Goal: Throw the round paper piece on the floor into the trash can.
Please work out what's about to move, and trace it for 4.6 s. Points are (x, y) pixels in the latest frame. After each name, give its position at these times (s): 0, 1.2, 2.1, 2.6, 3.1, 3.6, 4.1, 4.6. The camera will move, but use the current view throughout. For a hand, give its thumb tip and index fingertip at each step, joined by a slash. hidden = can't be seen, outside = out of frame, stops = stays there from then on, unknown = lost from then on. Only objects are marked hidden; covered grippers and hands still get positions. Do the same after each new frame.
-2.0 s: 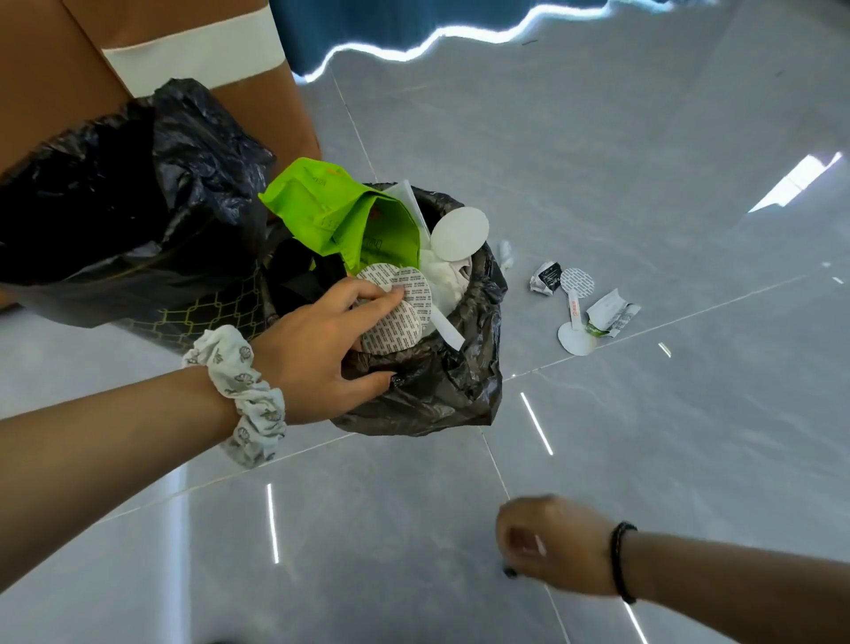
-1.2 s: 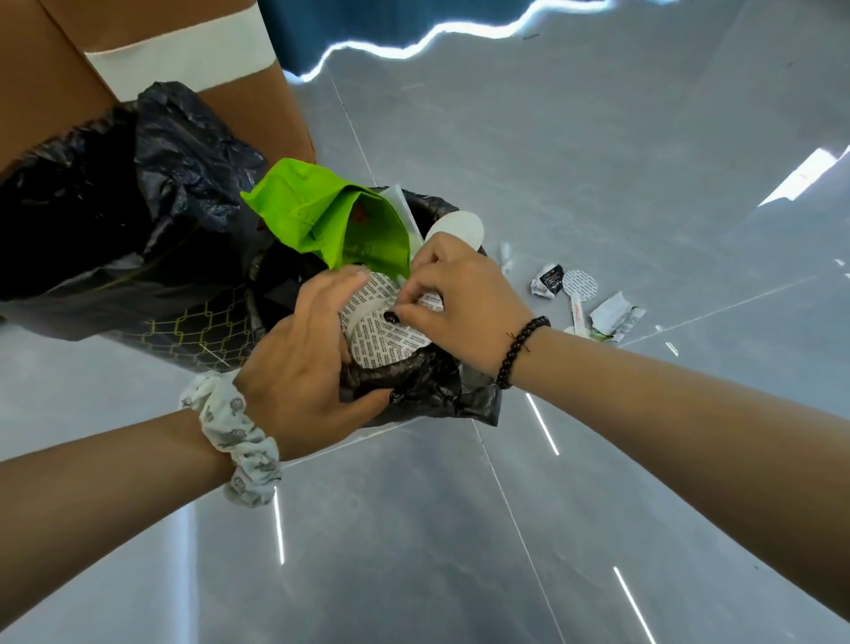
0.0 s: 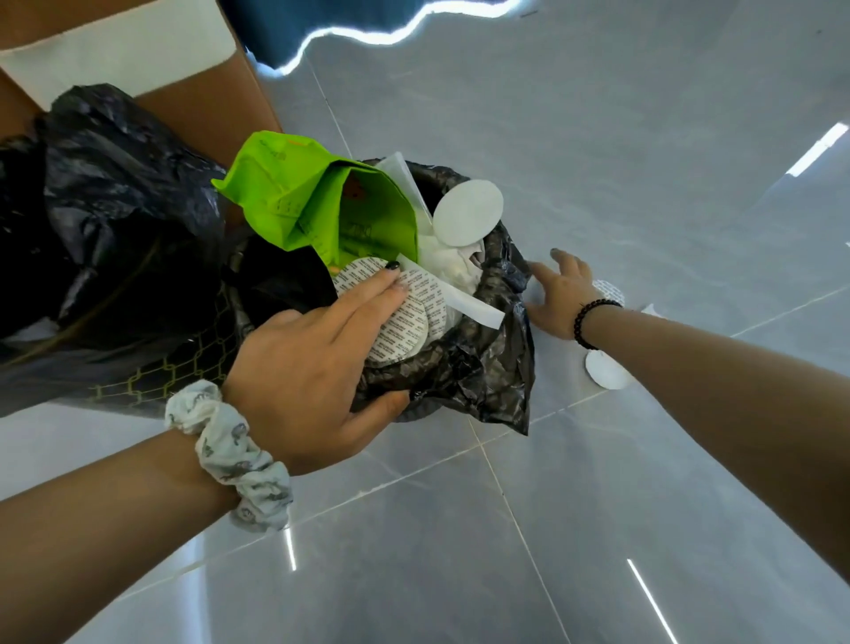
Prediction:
white cotton wad: (534, 289) (553, 365) (580, 567) (607, 350) (461, 422) (403, 429) stops
white and green wrapper: (649, 312) (661, 364) (678, 522) outside outside (655, 517) (671, 416) (420, 487)
round paper pieces with black scrap: (608, 356) (598, 340) (609, 527) outside stops
lined trash can with green packet and paper waste: (385, 292) (400, 267) (432, 411) (433, 545) (407, 566) stops
left hand: (409, 389)/(396, 281) (412, 366)/(402, 265) (412, 538)/(452, 421) (388, 621)/(408, 467) (364, 563)/(403, 502) (435, 591)/(489, 521) (425, 586)/(468, 513) (407, 511)/(423, 421)
right hand: (516, 306)/(526, 266) (552, 384)/(561, 338) (604, 587)/(573, 535) (641, 403)/(610, 399) (539, 377)/(555, 341) (622, 548)/(676, 511) (667, 418)/(674, 397) (432, 491)/(427, 463)

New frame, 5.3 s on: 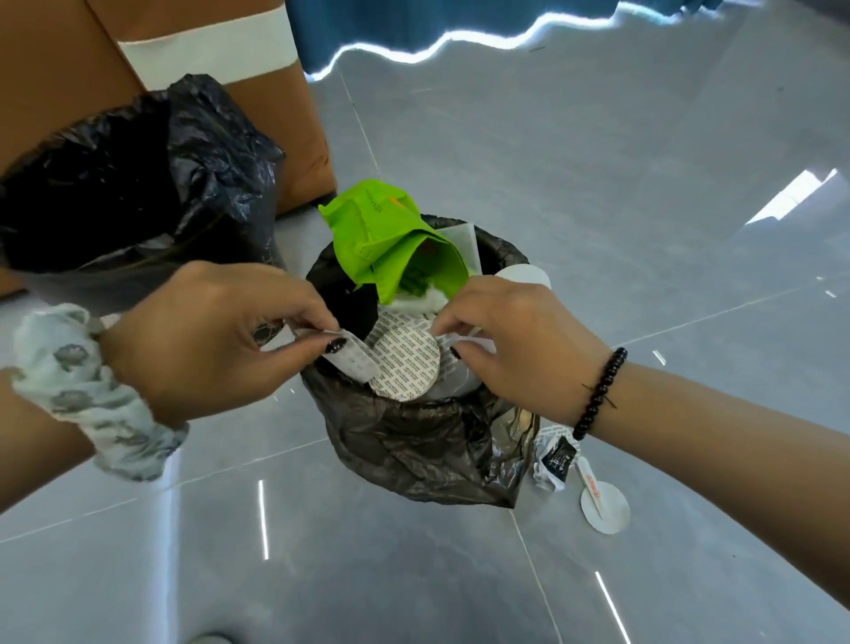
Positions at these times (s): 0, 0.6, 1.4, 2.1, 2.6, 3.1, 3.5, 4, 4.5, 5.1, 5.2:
round paper pieces with black scrap: (579, 475) (579, 475) (575, 470) (564, 446) (567, 422) (582, 377) (464, 302) (435, 343) (457, 306) (462, 292) (462, 292)
left hand: (335, 335)/(336, 333) (393, 400)/(404, 391) (435, 434)/(443, 381) (438, 431)/(443, 376) (438, 433)/(443, 379) (440, 423)/(447, 377) (342, 364)/(342, 351) (289, 343)/(294, 337) (338, 274)/(339, 262) (168, 245)/(185, 255) (116, 226)/(137, 255)
right hand: (459, 340)/(431, 335) (488, 326)/(442, 325) (570, 510)/(586, 449) (549, 475)/(554, 436) (558, 441)/(565, 423) (567, 379)/(588, 370) (452, 288)/(454, 263) (461, 333)/(439, 322) (480, 291)/(457, 282) (496, 242)/(488, 197) (466, 232)/(446, 173)

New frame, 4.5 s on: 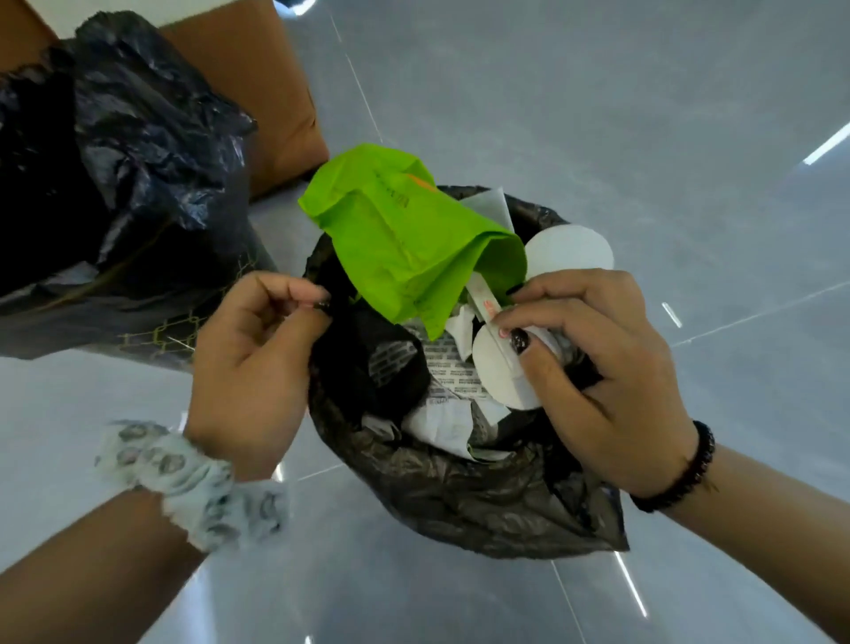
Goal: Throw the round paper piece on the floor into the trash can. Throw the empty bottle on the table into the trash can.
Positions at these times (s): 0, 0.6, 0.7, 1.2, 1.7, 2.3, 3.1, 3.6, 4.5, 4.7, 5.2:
round paper pieces with black scrap: (502, 359) (510, 340) stops
black-lined trash can with gold mesh: (120, 193) (120, 193) (120, 193) (103, 205) (88, 220) (26, 191) hidden hidden hidden hidden hidden
left hand: (332, 309)/(330, 299) (71, 294)/(98, 307) outside/(22, 313) (3, 296)/(87, 313) outside/(20, 307) outside unknown
right hand: (531, 330)/(498, 317) (591, 303)/(574, 220) (559, 314)/(519, 197) (47, 393)/outside unknown

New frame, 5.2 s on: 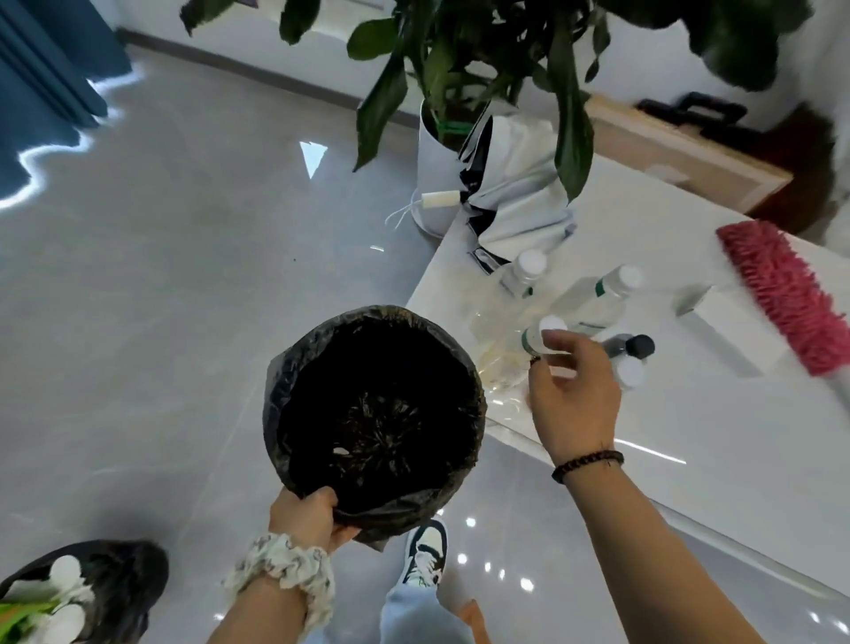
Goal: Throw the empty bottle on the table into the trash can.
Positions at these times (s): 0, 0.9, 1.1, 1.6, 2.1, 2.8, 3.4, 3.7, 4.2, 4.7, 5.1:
black-lined trash can with gold mesh: (375, 420) (397, 455) (379, 455) (370, 466) (377, 457) (378, 450) (408, 470) (403, 463) (411, 445) (405, 459) (382, 458)
white-capped bottle with green label: (521, 351) (503, 377) (424, 405) (399, 422) (392, 413) (399, 383) (444, 414) (425, 422) (426, 409) (418, 424) (397, 410)
clear white-capped bottle: (505, 292) (505, 292) (505, 292) (505, 292) (499, 303) (459, 383) (377, 426) (379, 426) (377, 421) (372, 431) (350, 422)
white-capped bottle with reddish residue: (622, 373) (622, 373) (622, 373) (622, 373) (622, 373) (622, 373) (622, 373) (622, 373) (569, 389) (563, 389) (465, 419)
left hand: (335, 503)/(329, 479) (347, 511)/(340, 491) (327, 518)/(323, 492) (296, 522)/(305, 496) (310, 511)/(316, 497) (312, 498)/(315, 484) (326, 510)/(338, 494) (336, 512)/(342, 505) (350, 495)/(353, 490) (346, 503)/(345, 500) (327, 511)/(322, 504)
right hand: (542, 358)/(543, 333) (512, 405)/(548, 353) (436, 416)/(449, 365) (390, 417)/(404, 375) (498, 274)/(516, 234) (495, 353)/(504, 306) (366, 423)/(363, 388) (431, 400)/(435, 361) (601, 399)/(604, 360) (599, 397)/(613, 359) (488, 423)/(498, 379)

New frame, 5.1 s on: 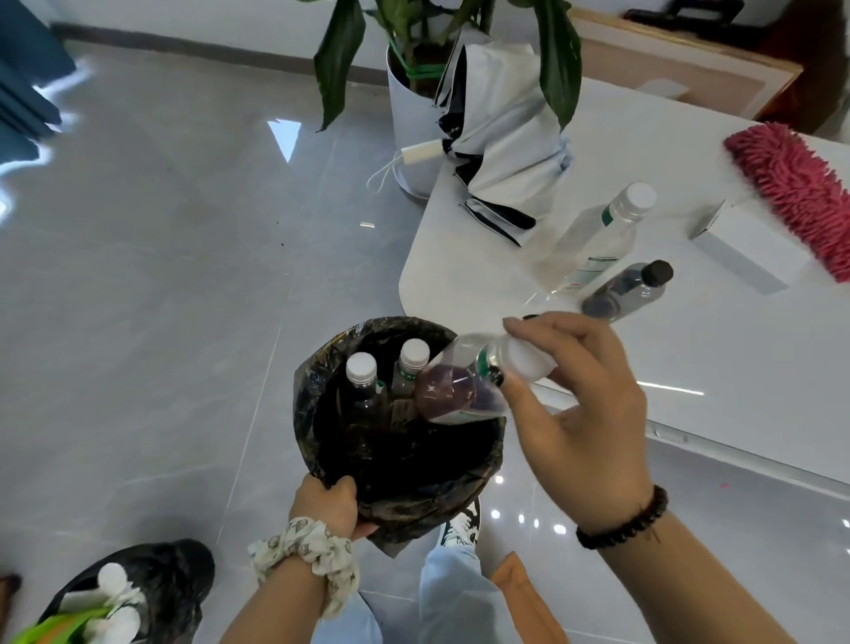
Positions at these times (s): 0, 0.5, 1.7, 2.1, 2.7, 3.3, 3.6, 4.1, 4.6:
black-lined trash can with gold mesh: (398, 428) (409, 399) (405, 409) (388, 424) (394, 407) (402, 402) (398, 410) (378, 420) (277, 474)
white-capped bottle with green label: (408, 378) (413, 348) (409, 357) (406, 356) (400, 353) (408, 352) (403, 363) (378, 361) (257, 418)
clear white-capped bottle: (361, 398) (366, 384) (362, 400) (354, 407) (351, 388) (360, 386) (355, 395) (340, 410) (241, 473)
white-capped bottle with reddish residue: (478, 377) (452, 389) (435, 396) (432, 417) (428, 397) (439, 392) (435, 402) hidden hidden
white-capped bottle with green label: (594, 243) (594, 243) (576, 233) (459, 330) (375, 455) (402, 446) (398, 456) (389, 461) (308, 514)
small dark bottle with black cap: (626, 292) (626, 292) (626, 292) (626, 292) (626, 292) (612, 294) (604, 312) (360, 385) (202, 489)
left hand: (350, 488)/(344, 482) (350, 473)/(348, 456) (348, 470)/(343, 461) (333, 476)/(328, 462) (336, 468)/(334, 463) (344, 467)/(342, 461) (344, 473)/(338, 464) (330, 494)/(325, 483) (241, 558)/(244, 567)
right hand: (503, 371)/(508, 320) (460, 396)/(466, 343) (592, 199)/(620, 167) (540, 306)/(562, 259) (379, 464)/(370, 447) (639, 303)/(623, 286) (638, 309)/(625, 295) (422, 389)/(386, 361) (280, 475)/(235, 462)

